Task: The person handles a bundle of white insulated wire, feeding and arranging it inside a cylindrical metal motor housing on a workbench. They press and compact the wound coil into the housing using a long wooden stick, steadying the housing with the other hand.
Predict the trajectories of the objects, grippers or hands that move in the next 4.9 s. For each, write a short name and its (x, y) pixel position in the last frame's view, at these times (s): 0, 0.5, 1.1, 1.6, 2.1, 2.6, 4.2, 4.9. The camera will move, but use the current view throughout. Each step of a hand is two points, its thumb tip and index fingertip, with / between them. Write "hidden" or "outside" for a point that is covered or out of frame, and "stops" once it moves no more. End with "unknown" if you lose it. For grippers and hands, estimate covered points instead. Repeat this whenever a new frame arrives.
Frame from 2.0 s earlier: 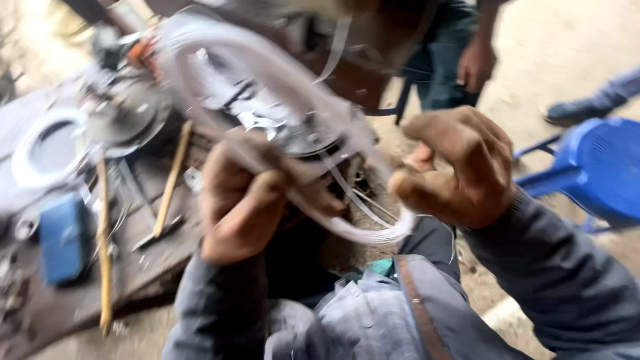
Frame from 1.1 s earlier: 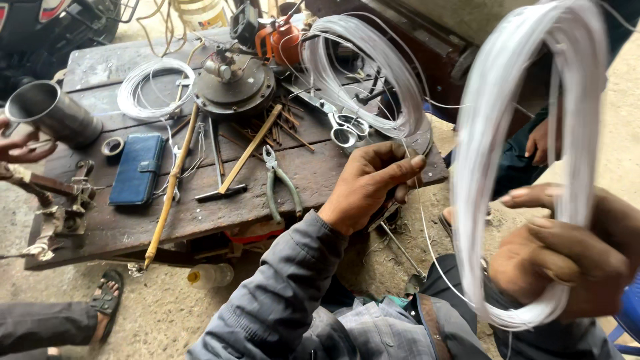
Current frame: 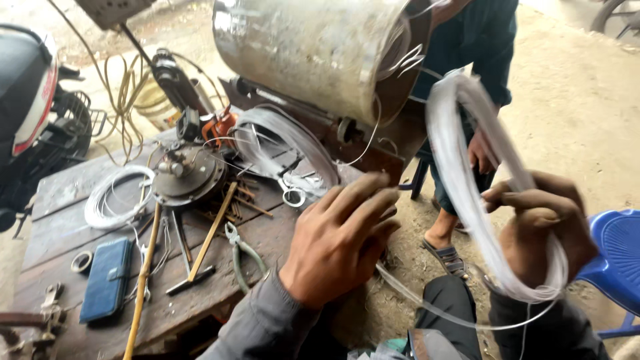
long looped bundle of white wire: (495, 188) (433, 180) (360, 237) (318, 277) (310, 271) (340, 260) hidden (329, 256)
cylindrical metal motor housing: (320, 52) (324, 60) (305, 71) stops
small tight ring of white lead wire: hidden hidden hidden hidden (428, 111) (409, 116) stops
left hand: (388, 229)/(387, 196) (362, 207)/(353, 181) (324, 176)/(309, 169) (284, 207)/(272, 200) (283, 198)/(278, 188) (310, 186)/(303, 178) (344, 145)/(360, 119) (257, 139)/(283, 117)
right hand: (540, 213)/(513, 198) (469, 181)/(441, 181) (368, 234)/(379, 214) (340, 241)/(338, 214) (397, 83)/(397, 88) (341, 226)/(346, 195) (322, 224)/(325, 203) (337, 231)/(339, 222)

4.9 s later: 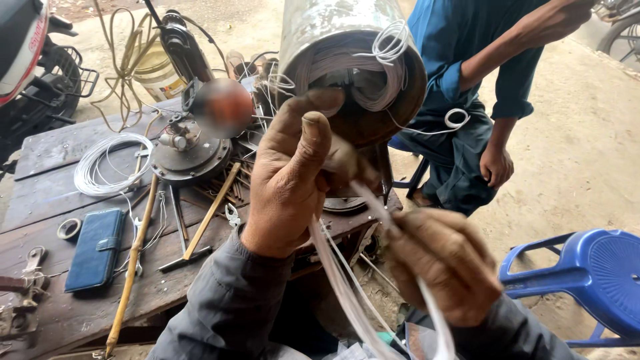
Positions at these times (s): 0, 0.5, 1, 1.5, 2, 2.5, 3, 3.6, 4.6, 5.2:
long looped bundle of white wire: (375, 275) (369, 180) (368, 196) (357, 177) (364, 199) (366, 182) (369, 180) (360, 175) (359, 169) (364, 171)
left hand: (307, 124)/(334, 101) (338, 195)/(316, 132) (326, 144)/(334, 113) (332, 152)/(325, 113) (333, 152)/(320, 112) (336, 154)/(329, 114) (334, 167)/(331, 121) (327, 154)/(324, 115) (315, 154)/(315, 113) (330, 112)/(316, 91)
right hand: (379, 243)/(388, 234) (386, 139)/(392, 124) (377, 159)/(380, 143) (366, 131)/(374, 106) (374, 155)/(387, 145) (381, 146)/(377, 127) (384, 185)/(382, 140) (372, 145)/(366, 118) (370, 139)/(361, 111) (388, 150)/(387, 115)

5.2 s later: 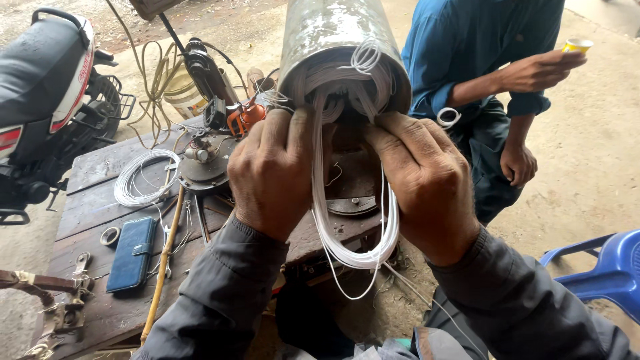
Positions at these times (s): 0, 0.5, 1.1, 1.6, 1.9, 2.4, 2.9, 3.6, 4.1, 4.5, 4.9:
long looped bundle of white wire: (354, 178) (361, 173) (363, 169) (346, 177) (331, 163) (349, 225) (364, 223) (362, 233) (336, 302) (364, 290) (378, 205)
left hand: (321, 126)/(307, 108) (324, 155)/(323, 116) (333, 157)/(331, 117) (297, 153)/(300, 125) (304, 178)/(303, 138) (302, 180)/(272, 148) (305, 168)/(300, 146) (325, 179)/(289, 141) (245, 239)/(311, 175) (294, 167)/(323, 139) (312, 221)/(305, 165)
right hand: (375, 157)/(371, 126) (373, 145)/(369, 120) (393, 150)/(378, 121) (374, 155)/(364, 126) (337, 133)/(342, 110) (357, 171)/(377, 167) (380, 178)/(385, 170) (380, 189)/(390, 171) (346, 261)/(356, 258) (354, 252)/(370, 236) (377, 157)/(391, 148)

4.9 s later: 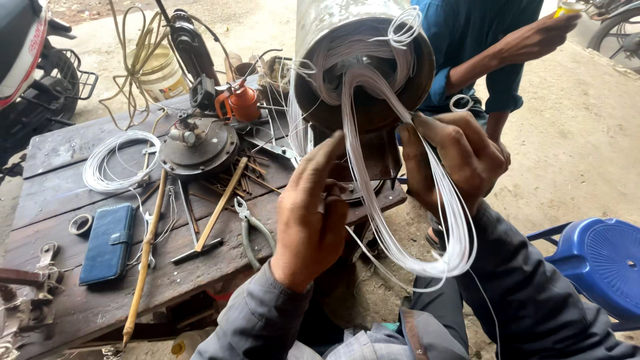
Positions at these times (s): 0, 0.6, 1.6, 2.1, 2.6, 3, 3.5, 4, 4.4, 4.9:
long looped bundle of white wire: (405, 172) (389, 161) (379, 163) (377, 165) (375, 152) (377, 150) (383, 159) (376, 149) (388, 155) (382, 154)
left hand: (338, 190)/(336, 131) (339, 138)/(325, 94) (337, 139)/(330, 122) (333, 142)/(329, 130) (328, 116)/(324, 112) (335, 111)/(331, 107) (353, 108)/(347, 85) (335, 104)/(333, 93) (348, 125)/(332, 76) (330, 122)/(333, 61)
right hand: (403, 127)/(417, 117) (390, 104)/(403, 102) (396, 131)/(388, 107) (399, 147)/(387, 115) (386, 107)/(378, 77) (385, 101)/(390, 75) (392, 120)/(413, 83) (384, 105)/(400, 92) (395, 105)/(400, 75) (391, 111)/(387, 70)

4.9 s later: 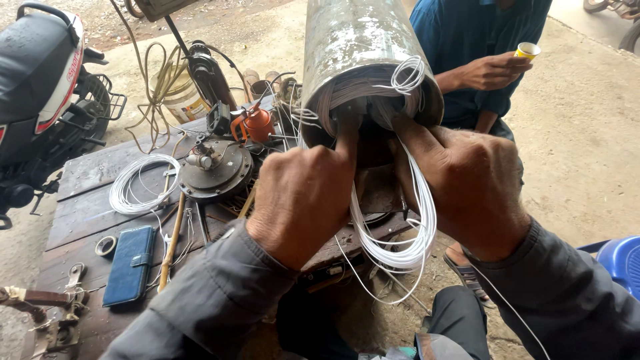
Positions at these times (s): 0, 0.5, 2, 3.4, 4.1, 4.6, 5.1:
long looped bundle of white wire: (390, 192) (388, 186) (400, 191) (389, 176) (384, 172) (388, 163) (402, 162)
left hand: (336, 159)/(338, 100) (335, 146)/(324, 117) (357, 150)/(354, 145) (352, 177)/(350, 153) (354, 187)/(369, 143) (360, 184)/(371, 151) (375, 175)/(371, 170)
right hand: (398, 149)/(393, 109) (392, 150)/(401, 116) (397, 155)/(399, 110) (418, 159)/(424, 145) (413, 148)/(421, 151) (402, 159)/(414, 96) (428, 146)/(432, 144)

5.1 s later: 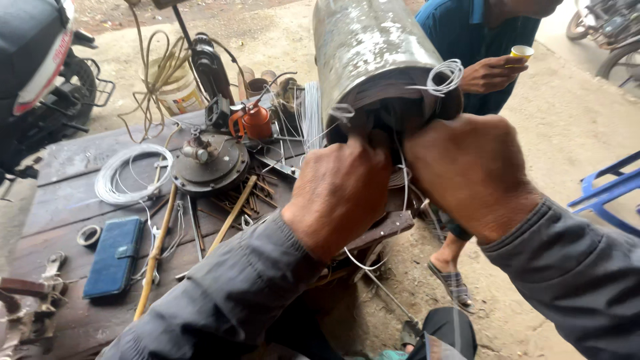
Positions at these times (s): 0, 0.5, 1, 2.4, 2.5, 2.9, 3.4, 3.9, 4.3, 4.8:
long looped bundle of white wire: (398, 165) (409, 162) (397, 156) (422, 161) (425, 166) (416, 159) (418, 143) (427, 137) (415, 146) (412, 144)
left hand: (372, 175)/(369, 170) (395, 185)/(377, 174) (373, 176)/(367, 161) (395, 169)/(387, 160) (397, 172)/(394, 156) (374, 174)/(395, 126) (389, 163)/(400, 135) (388, 160)/(402, 135) (372, 165)/(398, 123) (369, 166)/(396, 131)
right hand: (422, 152)/(426, 150) (426, 172)/(407, 128) (401, 170)/(400, 131) (439, 144)/(448, 140) (439, 148)/(453, 143) (443, 147)/(452, 149) (434, 135)/(438, 135) (420, 141)/(424, 98) (437, 144)/(432, 104) (426, 137)/(423, 111)

